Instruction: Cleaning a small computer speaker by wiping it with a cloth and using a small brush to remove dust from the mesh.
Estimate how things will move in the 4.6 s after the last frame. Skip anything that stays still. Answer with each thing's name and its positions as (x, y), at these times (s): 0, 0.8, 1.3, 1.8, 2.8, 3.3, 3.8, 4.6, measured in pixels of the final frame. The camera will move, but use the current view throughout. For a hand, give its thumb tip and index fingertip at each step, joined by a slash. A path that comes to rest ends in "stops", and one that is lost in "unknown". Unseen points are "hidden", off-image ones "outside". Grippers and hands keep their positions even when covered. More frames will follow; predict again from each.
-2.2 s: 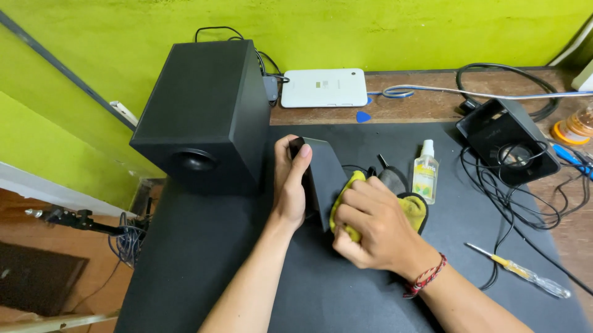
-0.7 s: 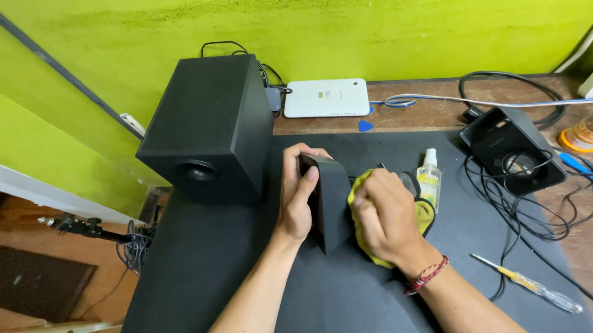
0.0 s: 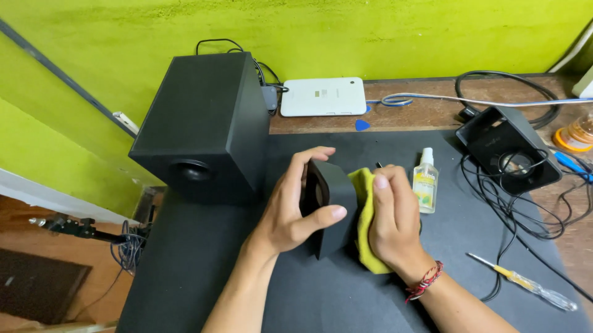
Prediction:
small black computer speaker: (332, 202) (319, 181) (331, 183) (330, 198) (332, 194) (334, 193) (317, 180) (310, 201)
yellow and grey cloth: (368, 218) (344, 210) (345, 224) (363, 222) (366, 221) (361, 223) (341, 245) (345, 237)
left hand: (342, 213)/(326, 156) (279, 181)/(327, 145) (294, 195)/(343, 155) (299, 201)/(331, 147) (290, 181)/(327, 136) (301, 183)/(334, 141) (282, 187)/(331, 148) (282, 175)/(325, 147)
right hand: (390, 177)/(371, 190) (310, 222)/(310, 216) (304, 211)/(310, 212) (358, 152)/(361, 156) (380, 157)/(375, 156) (359, 158)/(357, 153) (310, 207)/(310, 200) (334, 177)/(336, 174)

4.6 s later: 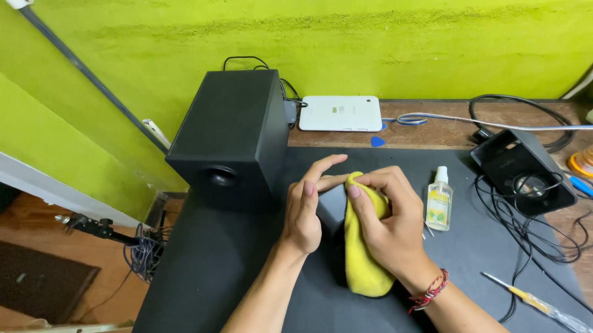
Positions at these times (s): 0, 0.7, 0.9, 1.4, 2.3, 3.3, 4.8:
small black computer speaker: (332, 208) (335, 192) (333, 209) (331, 205) (346, 207) (332, 208) (336, 193)
yellow and grey cloth: (363, 245) (349, 257) (363, 244) (363, 256) (374, 255) (361, 267) (350, 258)
left hand: (309, 182)/(346, 159) (294, 186)/(345, 157) (302, 189)/(344, 157) (296, 172)/(324, 157) (324, 176)/(340, 154) (313, 180)/(334, 151) (332, 180)/(322, 148)
right hand: (354, 187)/(356, 184) (323, 224)/(323, 218) (357, 184)/(358, 182) (356, 197)/(355, 198) (368, 188)/(361, 188) (363, 199)/(364, 204) (350, 193)/(354, 198)

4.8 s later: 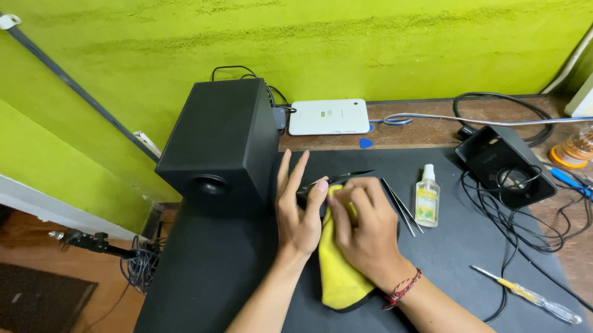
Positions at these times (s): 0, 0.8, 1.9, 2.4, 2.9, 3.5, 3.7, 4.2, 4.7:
small black computer speaker: (324, 196) (328, 196) (335, 189) (338, 190) (328, 204) (345, 174) (330, 176) (353, 176) (340, 180)
yellow and grey cloth: (340, 259) (344, 240) (363, 232) (335, 261) (369, 246) (342, 236) (348, 234) (385, 217) (386, 207)
left hand: (319, 184)/(308, 153) (319, 183)/(306, 158) (302, 177)/(308, 163) (301, 184)/(315, 168) (288, 182)/(309, 163) (317, 176)/(313, 160) (306, 172)/(307, 162) (364, 220)/(296, 147) (342, 201)/(313, 168)
right hand: (337, 196)/(341, 200) (352, 176)/(360, 181) (384, 171)/(382, 174) (318, 215)/(324, 222) (376, 176)/(374, 177) (333, 205)/(327, 194) (349, 191)/(341, 181) (406, 169)/(396, 158) (419, 171)/(426, 160)

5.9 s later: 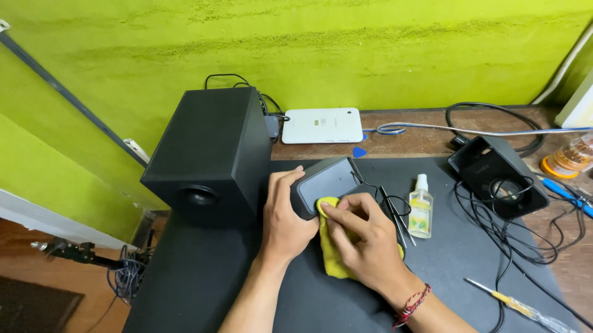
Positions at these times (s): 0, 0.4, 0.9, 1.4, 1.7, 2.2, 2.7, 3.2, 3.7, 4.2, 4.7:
small black computer speaker: (325, 185) (323, 186) (327, 183) (336, 175) (329, 184) (335, 175) (324, 182) (316, 176) (316, 177) (309, 178) (319, 196)
yellow and grey cloth: (335, 242) (353, 232) (327, 246) (329, 230) (332, 241) (329, 227) (350, 236) (341, 235) (353, 240) (354, 242) (368, 209)
left hand: (322, 201)/(303, 174) (330, 207)/(303, 174) (308, 200)/(303, 178) (315, 196)/(310, 177) (321, 205)/(305, 174) (316, 195)/(308, 175) (332, 203)/(299, 168) (326, 191)/(291, 165) (317, 194)/(288, 170) (327, 192)/(267, 182) (341, 223)/(260, 182)
right hand: (331, 220)/(321, 207) (364, 198)/(357, 178) (321, 223)/(309, 202) (325, 206)/(314, 185) (334, 221)/(321, 210) (323, 211)/(312, 189) (361, 200)/(356, 189) (341, 215)/(336, 207) (424, 188)/(433, 175) (370, 222)/(361, 205) (374, 169)/(380, 160)

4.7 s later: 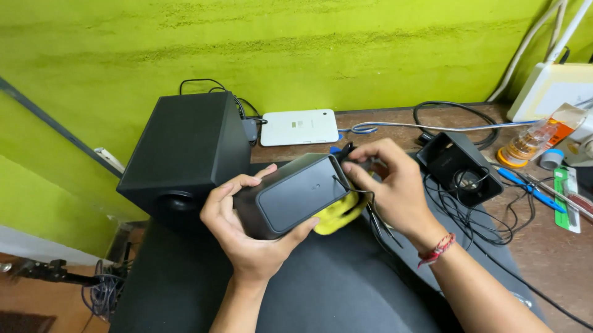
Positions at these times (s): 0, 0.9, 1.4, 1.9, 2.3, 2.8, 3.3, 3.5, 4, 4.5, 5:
small black computer speaker: (295, 195) (323, 189) (356, 197) (343, 212) (305, 202) (300, 190) (285, 192) (296, 196) (296, 200) (300, 200) (281, 186)
yellow and grey cloth: (343, 205) (353, 155) stops
small blue-handled brush: hidden hidden hidden (523, 164) (590, 135) (387, 159) (392, 153) (368, 146) (333, 139) (342, 138) (364, 173)
left hand: (317, 219)/(238, 185) (336, 200)/(295, 178) (366, 213)/(331, 183) (355, 233)/(321, 196) (321, 220)/(272, 158) (309, 214)/(290, 148) (294, 206)/(257, 148) (298, 206)/(267, 149) (315, 203)/(263, 154) (308, 213)/(281, 153) (299, 193)/(252, 142)
right hand: (347, 167)/(352, 158) (509, 159)/(499, 153) (511, 183)/(518, 180) (537, 173)/(533, 180) outside/(591, 130) (398, 172)/(390, 169) (355, 171)/(375, 181) (329, 163)/(353, 175) (299, 169)/(325, 166) (322, 156)/(332, 151) (380, 180)/(374, 197)

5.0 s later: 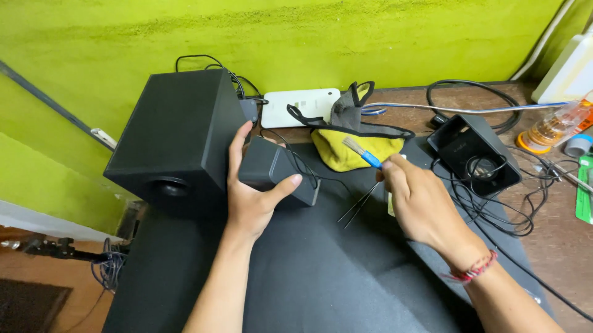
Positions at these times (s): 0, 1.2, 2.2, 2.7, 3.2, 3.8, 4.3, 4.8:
small blue-handled brush: (370, 158) (354, 195) (351, 197) (348, 202) (351, 196) (350, 205) (361, 198) (358, 193)
left hand: (298, 180)/(248, 124) (311, 188)/(284, 134) stops
right hand: (388, 166)/(380, 185) (354, 192)/(347, 195) (353, 195)/(345, 194) (350, 200)/(340, 203) (354, 194)/(344, 197) (354, 194)/(348, 204) (371, 184)/(360, 190) (363, 189)/(353, 190)

